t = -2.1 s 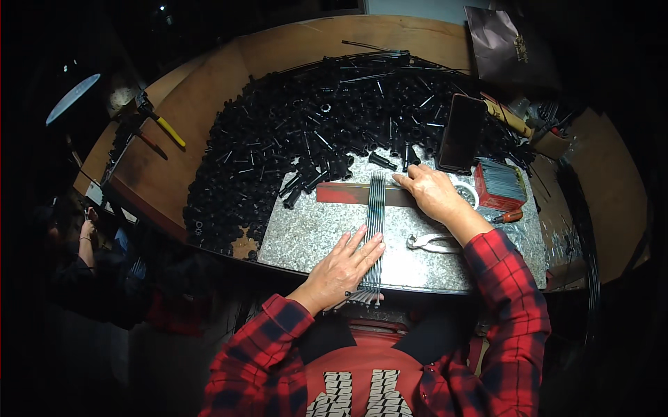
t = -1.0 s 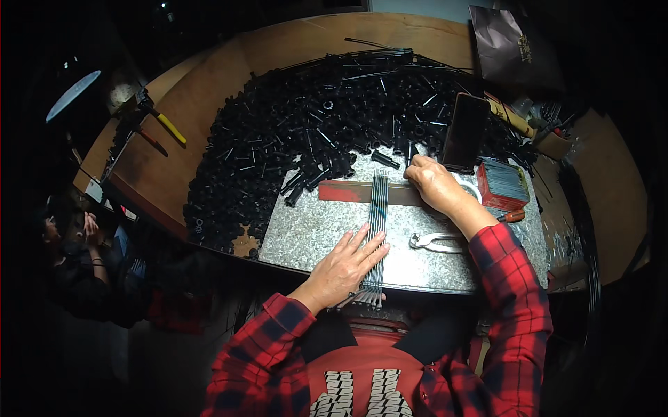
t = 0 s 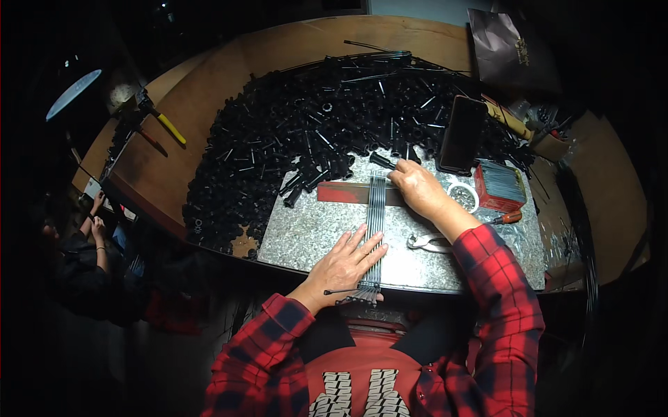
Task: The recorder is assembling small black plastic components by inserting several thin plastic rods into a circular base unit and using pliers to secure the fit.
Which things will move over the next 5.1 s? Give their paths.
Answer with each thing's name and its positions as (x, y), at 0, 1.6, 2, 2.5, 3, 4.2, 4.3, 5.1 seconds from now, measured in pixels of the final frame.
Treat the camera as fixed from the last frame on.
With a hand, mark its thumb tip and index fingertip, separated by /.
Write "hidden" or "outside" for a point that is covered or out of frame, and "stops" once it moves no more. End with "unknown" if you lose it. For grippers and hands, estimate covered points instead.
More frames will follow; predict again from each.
right hand: (400, 182)/(394, 176) (412, 181)/(403, 174) (409, 181)/(402, 174) (406, 181)/(400, 174) (403, 180)/(398, 175) (400, 178)/(388, 169) (400, 177)/(388, 169) (419, 175)/(397, 160)

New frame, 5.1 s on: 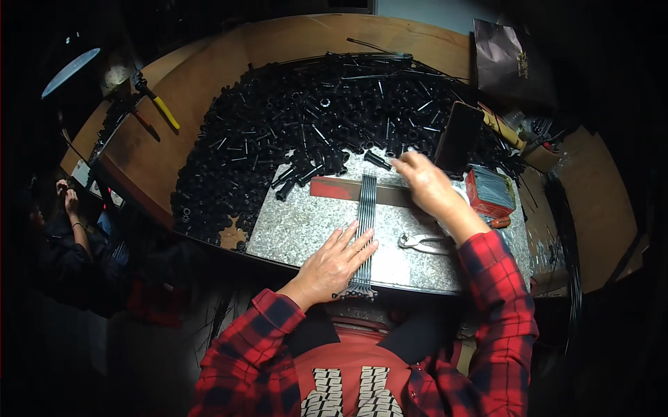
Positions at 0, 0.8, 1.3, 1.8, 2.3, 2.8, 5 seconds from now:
bundle of thin black rods: (365, 236) (352, 240) (358, 261) (355, 265) (364, 272) (364, 278) (365, 255)
thin metal wire: hidden hidden (416, 260) (408, 263) (420, 273) hidden hidden
left hand: (352, 269)/(374, 243) (374, 317)/(386, 234) (392, 275)/(401, 253) (385, 275)/(395, 258) (396, 292)/(402, 268) (401, 309)/(404, 275) (325, 260)/(349, 264)
right hand: (415, 176)/(395, 160) (505, 189)/(507, 187) (453, 265)/(432, 256) (446, 269)/(422, 259) (458, 270)/(442, 260) (435, 282)/(414, 271) (418, 230)/(393, 237)

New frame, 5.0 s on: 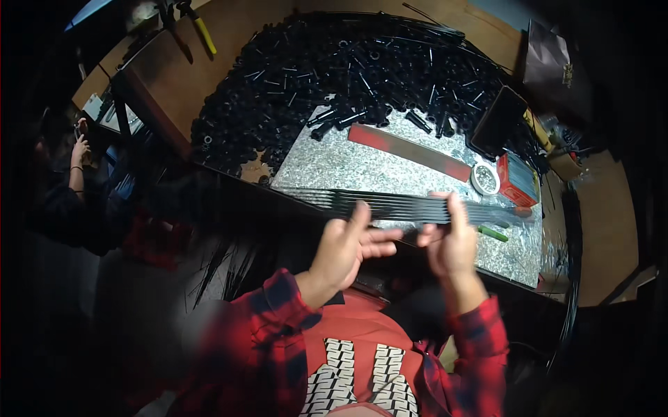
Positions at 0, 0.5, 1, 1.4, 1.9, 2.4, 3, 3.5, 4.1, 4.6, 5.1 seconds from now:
bundle of thin black rods: (402, 207) (429, 238) (428, 245) (436, 278) (387, 272) (389, 270) (391, 270) (387, 268) (382, 273) stops
small black circular base with stem: hidden hidden hidden hidden hidden hidden hidden hidden (370, 183) (389, 194) (389, 194)
thin metal wire: hidden hidden hidden hidden (403, 205) hidden hidden hidden hidden (396, 206) (389, 203)
left hand: (360, 205)/(382, 214) (390, 253)/(397, 238) (452, 233)/(466, 208) (455, 310)/(470, 200) (388, 203)/(394, 189) (386, 183)/(383, 158) (322, 108)/(321, 105) (339, 179)/(339, 171) (366, 178)/(376, 164) (385, 187)/(397, 172) (385, 189)/(396, 172)
right hand: (459, 192)/(432, 195) (405, 248)/(409, 250) (395, 275)/(383, 247) (401, 252)/(402, 237) (397, 226)/(390, 225) (403, 224)/(395, 232) (405, 226)/(397, 237) (402, 226)/(395, 235) (399, 224)/(389, 233) (398, 229)/(388, 236) (396, 226)/(385, 237)

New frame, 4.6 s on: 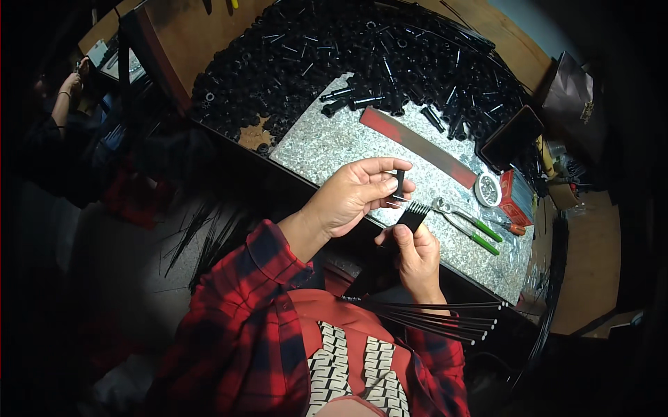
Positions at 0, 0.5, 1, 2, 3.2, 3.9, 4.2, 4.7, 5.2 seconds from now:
thin metal wire: (402, 201) (395, 197) (393, 197) (386, 193) (393, 202) (385, 195) stops
left hand: (396, 180)/(409, 167) (395, 182)/(408, 166) (394, 181)/(409, 169) (394, 207)/(405, 191) (382, 205)/(394, 203) (377, 191)/(401, 199) (379, 190)/(402, 195) (378, 188)/(402, 196) (385, 196)/(407, 198)
right hand: (399, 225)/(387, 230) (398, 222)/(384, 230) (394, 222)/(382, 227) (385, 227)/(382, 226) (376, 228)/(375, 233) (383, 222)/(372, 220) (381, 222)/(372, 218) (383, 222)/(375, 230) (388, 223)/(382, 237)

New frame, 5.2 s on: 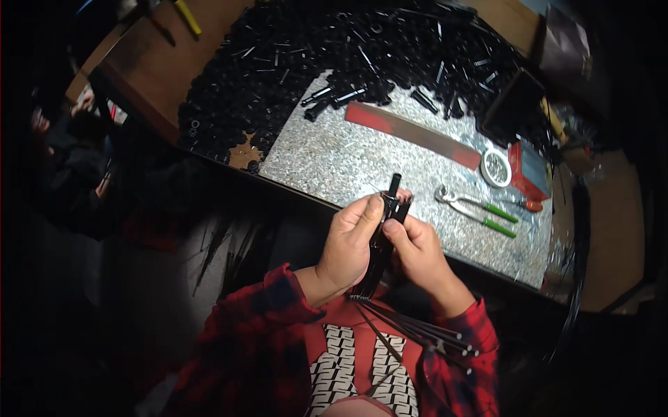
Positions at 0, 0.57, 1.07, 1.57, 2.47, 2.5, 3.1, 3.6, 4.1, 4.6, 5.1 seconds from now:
bundle of thin black rods: (371, 275) (360, 266) (354, 265) (365, 272) (366, 269) (366, 266) (365, 269) (366, 272) (362, 272) stops
black plastic flanged tube: (424, 101) (424, 101) (426, 101) (417, 165) (402, 159) (401, 155) (396, 160) (392, 163) (383, 163) stops
thin metal wire: (380, 192) hidden hidden (394, 190) hidden hidden hidden hidden hidden hidden hidden
left hand: (375, 197)/(401, 194) (377, 196)/(402, 183) (372, 191)/(403, 185) (386, 195)/(413, 194) (387, 192)/(414, 207) (387, 191)/(414, 206) (378, 191)/(403, 192) (375, 191)/(399, 188) (367, 188)/(395, 183) (372, 193)/(399, 185) (366, 192)/(393, 186)
right hand: (386, 224)/(383, 238) (443, 162)/(449, 169) (431, 109)/(437, 102) (430, 154)/(433, 162) (398, 164)/(403, 141) (396, 163)/(399, 141) (387, 162)/(393, 146) (392, 166)/(393, 142) (379, 207)/(382, 186) (390, 172)/(387, 185) (384, 199)/(383, 185)

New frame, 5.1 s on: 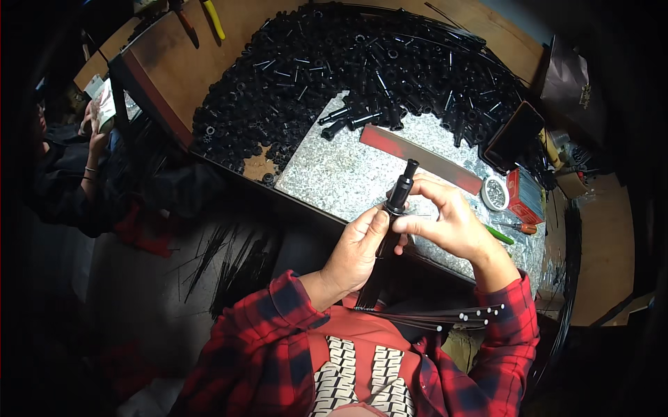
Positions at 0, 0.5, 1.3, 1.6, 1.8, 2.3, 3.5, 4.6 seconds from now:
left hand: (383, 212)/(405, 208) (393, 218)/(405, 194) (404, 220)/(412, 197) (394, 216)/(411, 211) (392, 215)/(411, 210) (387, 211)/(406, 197) (382, 211)/(403, 206) (384, 214)/(407, 210)
right hand: (401, 219)/(399, 207) (400, 232)/(394, 195) (419, 221)/(400, 195) (401, 221)/(396, 197) (401, 224)/(397, 196) (398, 225)/(390, 202) (397, 220)/(396, 206) (402, 224)/(399, 213)

